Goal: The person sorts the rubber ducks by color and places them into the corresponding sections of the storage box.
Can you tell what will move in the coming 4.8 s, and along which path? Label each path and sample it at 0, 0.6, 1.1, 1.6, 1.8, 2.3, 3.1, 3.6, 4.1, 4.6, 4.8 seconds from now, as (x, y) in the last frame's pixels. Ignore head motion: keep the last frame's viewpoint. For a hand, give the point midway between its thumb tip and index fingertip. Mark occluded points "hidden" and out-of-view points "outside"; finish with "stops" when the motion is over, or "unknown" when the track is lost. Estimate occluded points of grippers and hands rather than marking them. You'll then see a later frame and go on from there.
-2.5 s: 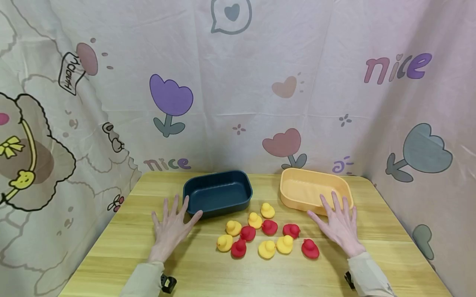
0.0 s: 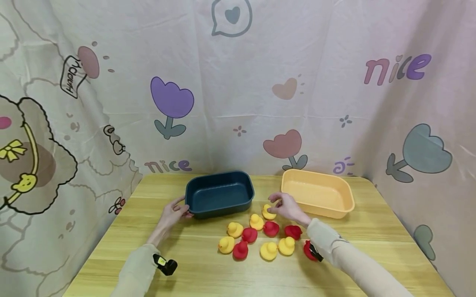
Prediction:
dark blue plastic tray: (219, 195) (221, 195) (222, 195) (224, 195) (226, 195) (231, 196) stops
yellow rubber duck: (269, 212) (268, 213) (268, 213) (268, 208) (265, 202) (252, 192) (224, 190) (221, 191) (220, 194) stops
left hand: (180, 203) (182, 203) (183, 203) (185, 204) (187, 204) (194, 203) stops
right hand: (265, 207) (263, 211) (262, 211) (261, 206) (259, 201) (246, 190) (217, 188) (215, 190) (214, 189) (248, 208) (255, 215)

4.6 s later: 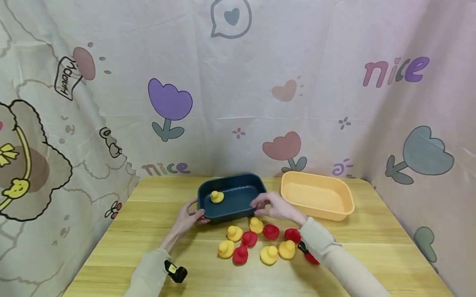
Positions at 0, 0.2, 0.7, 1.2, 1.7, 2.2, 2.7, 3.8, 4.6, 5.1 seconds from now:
yellow rubber duck: (256, 225) (256, 225) (256, 225) (256, 226) (256, 228) (256, 228) (255, 226) (252, 209) (238, 200) (229, 201)
right hand: (247, 211) (254, 219) (251, 222) (249, 225) (248, 227) (248, 227) (249, 226) (246, 209) (231, 199) (222, 199)

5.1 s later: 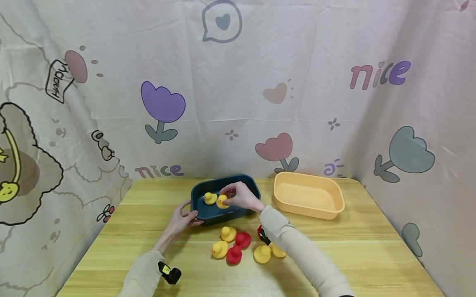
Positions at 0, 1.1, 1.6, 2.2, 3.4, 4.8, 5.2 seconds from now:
yellow rubber duck: (222, 201) (211, 210) stops
right hand: (215, 200) (203, 210) (206, 207) (258, 227) (279, 246) (278, 249) (278, 250)

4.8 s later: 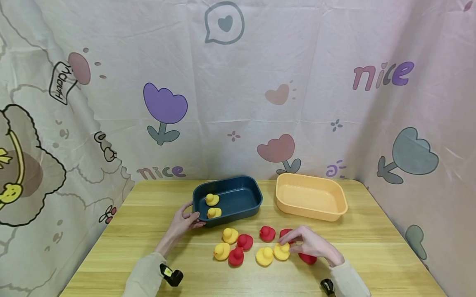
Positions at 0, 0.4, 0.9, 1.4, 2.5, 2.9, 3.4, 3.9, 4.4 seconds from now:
yellow rubber duck: (282, 252) (282, 252) (283, 249) (279, 242) (260, 198) (250, 188) (240, 186) (232, 190) (229, 193)
right hand: (280, 251) (280, 252) (281, 250) (279, 243) (258, 198) (246, 187) (236, 184) (228, 189) (224, 192)

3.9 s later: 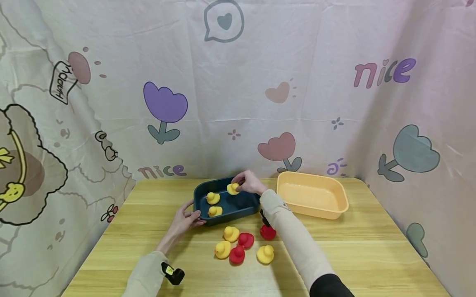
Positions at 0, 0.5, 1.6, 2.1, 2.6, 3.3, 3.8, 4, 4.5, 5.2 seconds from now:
right hand: (229, 188) (225, 191) (246, 217) (268, 234) (270, 240) (267, 248) (265, 253) (265, 255) (263, 256) (261, 257)

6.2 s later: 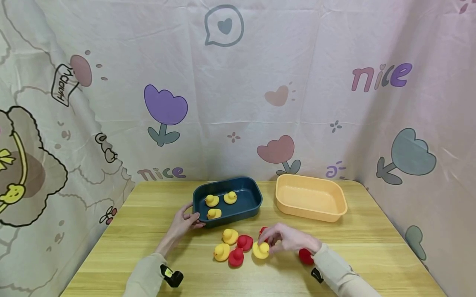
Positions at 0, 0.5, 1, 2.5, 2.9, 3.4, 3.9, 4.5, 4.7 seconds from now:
yellow rubber duck: (261, 250) (258, 238) (254, 226) (233, 204) (232, 206) stops
right hand: (259, 253) (257, 241) (253, 228) (229, 204) (227, 205) (227, 207) (230, 203) (237, 218) (235, 224)

